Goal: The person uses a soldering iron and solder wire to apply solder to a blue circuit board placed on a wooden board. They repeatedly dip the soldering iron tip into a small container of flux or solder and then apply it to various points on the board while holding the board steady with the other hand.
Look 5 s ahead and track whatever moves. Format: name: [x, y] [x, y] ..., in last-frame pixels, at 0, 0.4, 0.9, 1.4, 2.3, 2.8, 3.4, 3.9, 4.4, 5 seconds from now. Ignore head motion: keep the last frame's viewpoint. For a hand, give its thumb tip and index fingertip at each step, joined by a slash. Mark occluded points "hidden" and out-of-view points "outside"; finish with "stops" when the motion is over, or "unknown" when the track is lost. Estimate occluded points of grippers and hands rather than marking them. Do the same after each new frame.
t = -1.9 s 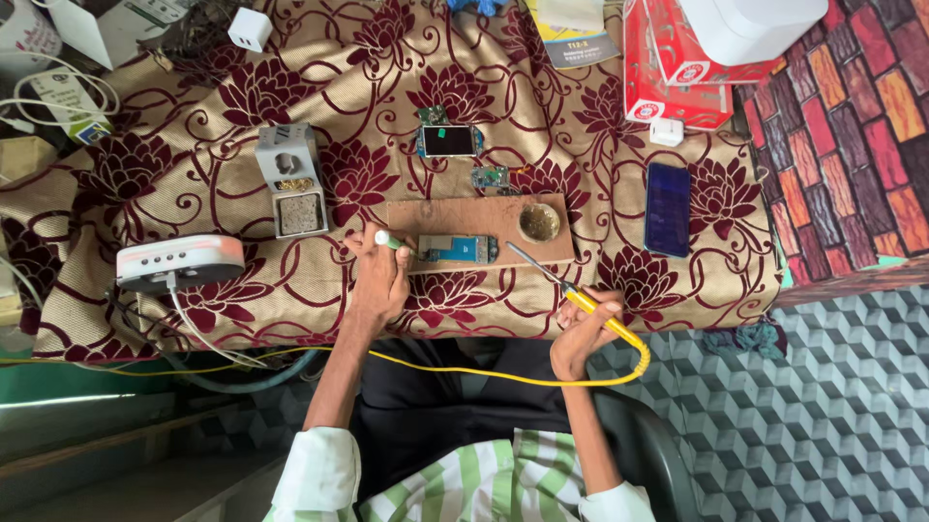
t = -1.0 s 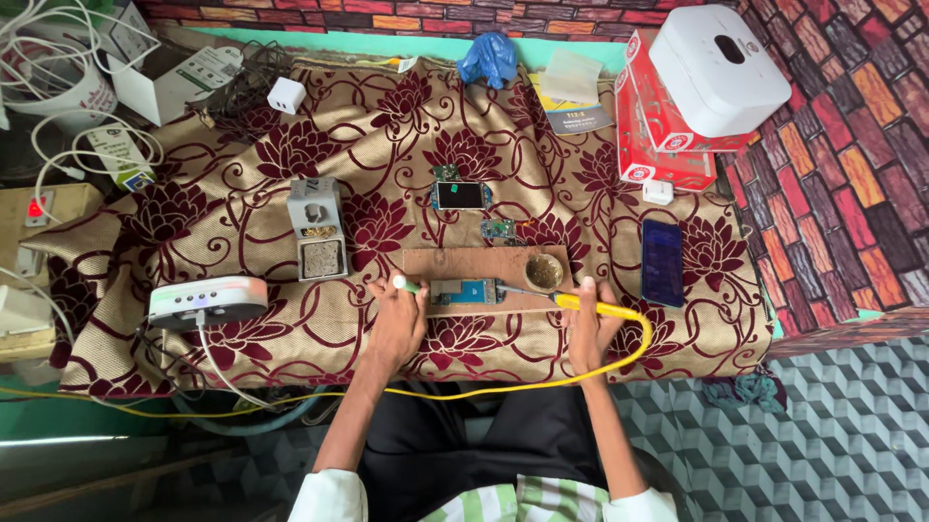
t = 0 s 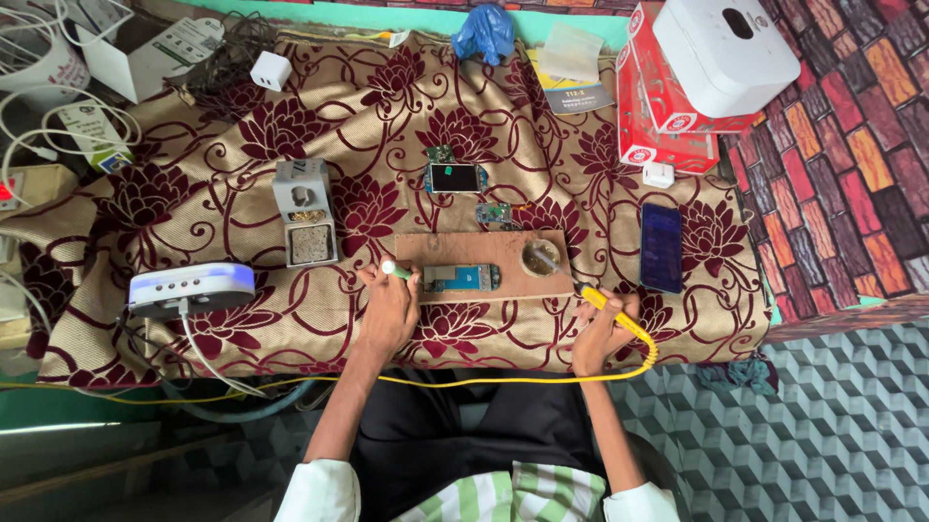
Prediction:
yellow soldering iron: [591, 294] [594, 306] [564, 320] [561, 302] [564, 277] [569, 283] [577, 279] [558, 322] [560, 312] [538, 312]
green screwdriver with white cap: [398, 271] [398, 270] [400, 270] [401, 269] [403, 268] [402, 268] [405, 269] [405, 270] [406, 269] [413, 289]
left hand: [416, 276]/[413, 272] [415, 275]/[412, 272] [415, 276]/[414, 272] [417, 275]/[416, 271] [418, 275]/[415, 270] [418, 276]/[416, 271] [420, 277]/[416, 273] [421, 276]/[416, 272] [421, 274]/[416, 275] [430, 292]/[423, 293]
right hand: [618, 298]/[604, 300] [643, 320]/[608, 299] [569, 326]/[572, 317] [574, 298]/[568, 309] [583, 267]/[565, 275] [585, 274]/[566, 282] [580, 296]/[584, 275] [563, 326]/[564, 318] [570, 314]/[566, 313] [544, 314]/[543, 306]

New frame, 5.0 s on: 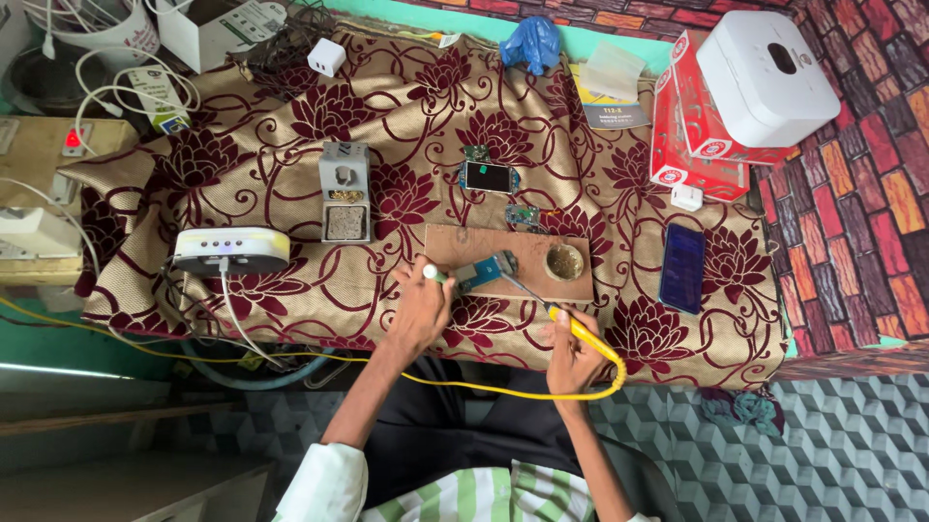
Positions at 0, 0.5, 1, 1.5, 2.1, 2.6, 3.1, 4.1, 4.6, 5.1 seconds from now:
yellow soldering iron: [557, 313] [583, 305] [613, 333] [620, 344] [626, 354] [605, 356] [598, 348] [544, 300] [542, 296] [543, 276]
green screwdriver with white cap: [438, 277] [453, 257] [459, 260] [478, 287] [493, 267] [427, 261] [437, 258] [432, 265] stops
left hand: [454, 282]/[447, 282] [468, 267]/[473, 265] [460, 271]/[453, 260] [495, 295]/[489, 281] [492, 279]/[500, 269] [444, 269]/[441, 260] [448, 267]/[447, 263] [444, 270]/[441, 270] stops
right hand: [563, 315]/[562, 309] [590, 311]/[589, 304] [623, 339]/[620, 332] [632, 350]/[627, 341] [638, 365]/[632, 354] [630, 362]/[612, 356] [619, 354]/[607, 346] [549, 291]/[553, 307] [537, 292]/[546, 300] [543, 265]/[552, 279]

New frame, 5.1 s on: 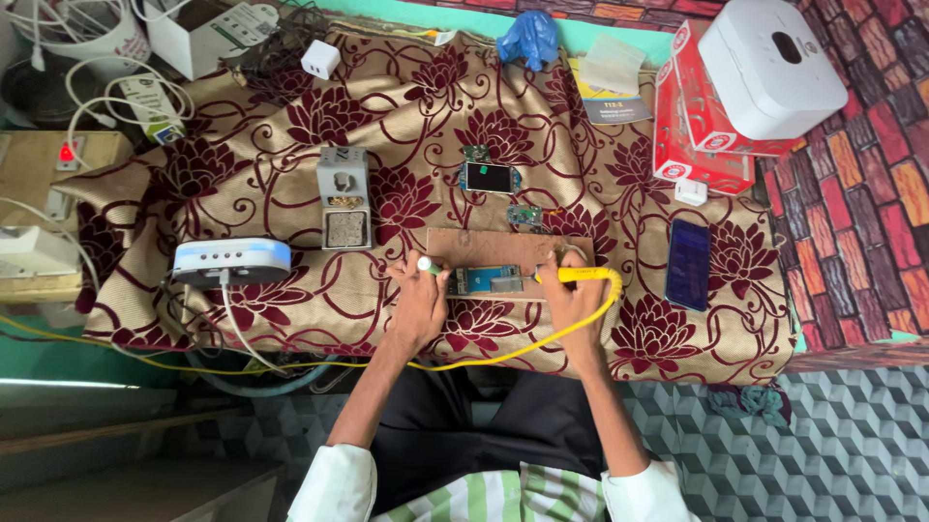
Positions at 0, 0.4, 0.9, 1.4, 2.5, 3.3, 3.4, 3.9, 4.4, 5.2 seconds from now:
yellow soldering iron: [546, 276] [531, 278] [550, 277] [556, 281] [553, 300] [582, 321] [590, 313] [573, 317] [568, 291] [568, 322]
right hand: [546, 264]/[554, 278] [524, 269]/[540, 285] [535, 265]/[552, 280] [543, 269]/[562, 288] [544, 282]/[560, 304] [587, 320]/[587, 337] [596, 314]/[595, 330] [579, 312]/[585, 333] [572, 274]/[581, 299] [583, 316]/[575, 336]

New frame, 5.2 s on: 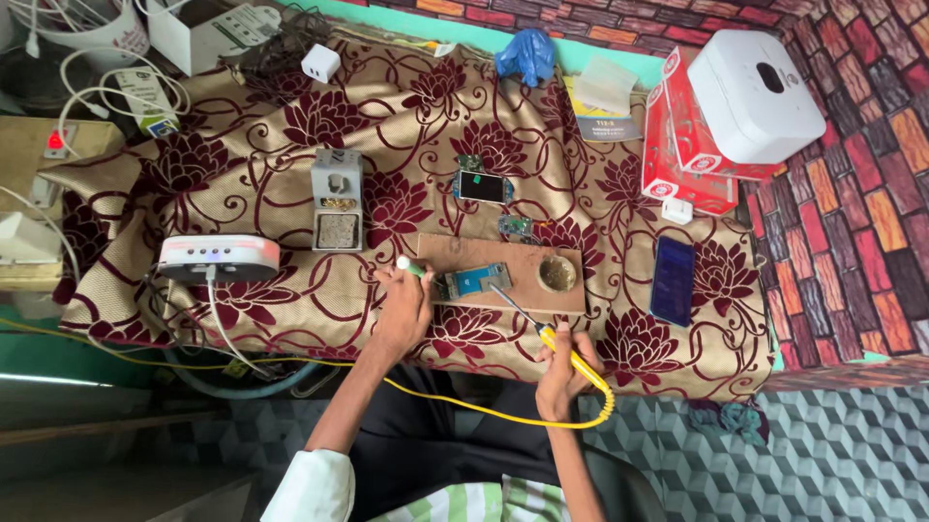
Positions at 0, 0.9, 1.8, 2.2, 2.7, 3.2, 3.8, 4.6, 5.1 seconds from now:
yellow soldering iron: [549, 335] [542, 301] [544, 308] [542, 306] [538, 302] [549, 304] [539, 316] [530, 334] [525, 340]
right hand: [563, 329]/[555, 349] [555, 289]/[563, 312] [555, 293]/[557, 317] [552, 290]/[560, 314] [549, 288]/[555, 311] [556, 295]/[563, 318] [541, 306]/[548, 323] [540, 330]/[543, 350] [535, 335]/[546, 360]

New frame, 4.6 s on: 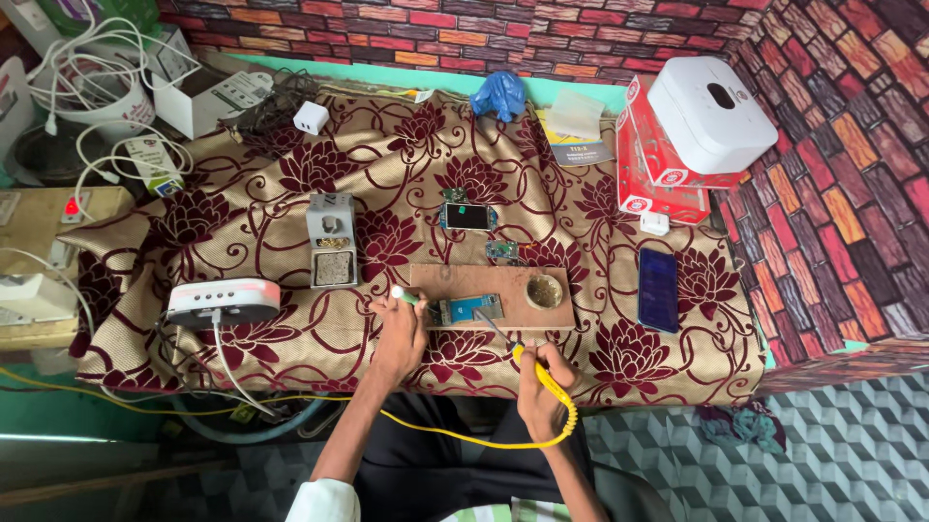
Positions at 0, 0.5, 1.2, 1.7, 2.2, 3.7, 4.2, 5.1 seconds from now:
yellow soldering iron: [520, 352] [515, 358] [535, 346] [532, 346] [535, 349] [516, 369] [531, 363] [522, 329]
right hand: [528, 347]/[533, 367] [523, 353]/[536, 376] [544, 339]/[547, 362] [542, 336]/[547, 357] [545, 339]/[548, 363] [526, 365]/[527, 380] [541, 358]/[542, 375] [530, 318]/[539, 336]

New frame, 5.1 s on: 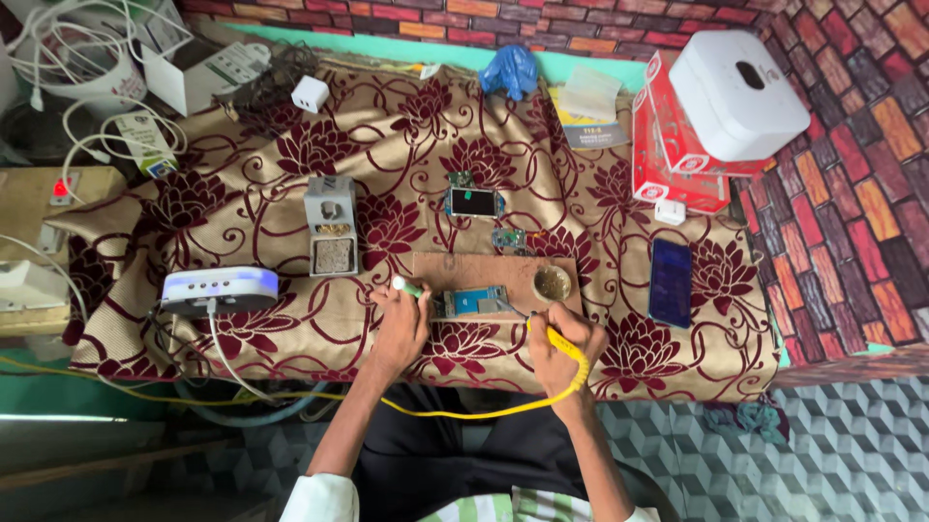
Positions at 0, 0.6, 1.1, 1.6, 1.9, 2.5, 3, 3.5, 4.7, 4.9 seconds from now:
yellow soldering iron: [534, 323] [593, 326] [580, 330] [586, 322] [587, 336] [587, 331] stops
green screwdriver with white cap: [411, 287] [411, 290] [406, 291] [408, 296] [414, 310] [421, 316] [413, 308] [416, 308] [409, 311] [419, 323]
left hand: [425, 296]/[425, 288] [427, 300]/[428, 291] [420, 298]/[424, 288] [425, 301]/[426, 300] [429, 311]/[430, 301] [437, 314]/[437, 310] [429, 310]/[431, 302] [434, 311]/[435, 305] [431, 314]/[426, 305] [422, 315]/[433, 302]
right hand: [544, 311]/[552, 330] [606, 332]/[602, 324] [586, 346]/[592, 327] [609, 322]/[588, 319] [612, 336]/[591, 335] [611, 327]/[595, 331] [613, 325]/[593, 327] [608, 323]/[591, 328] stops

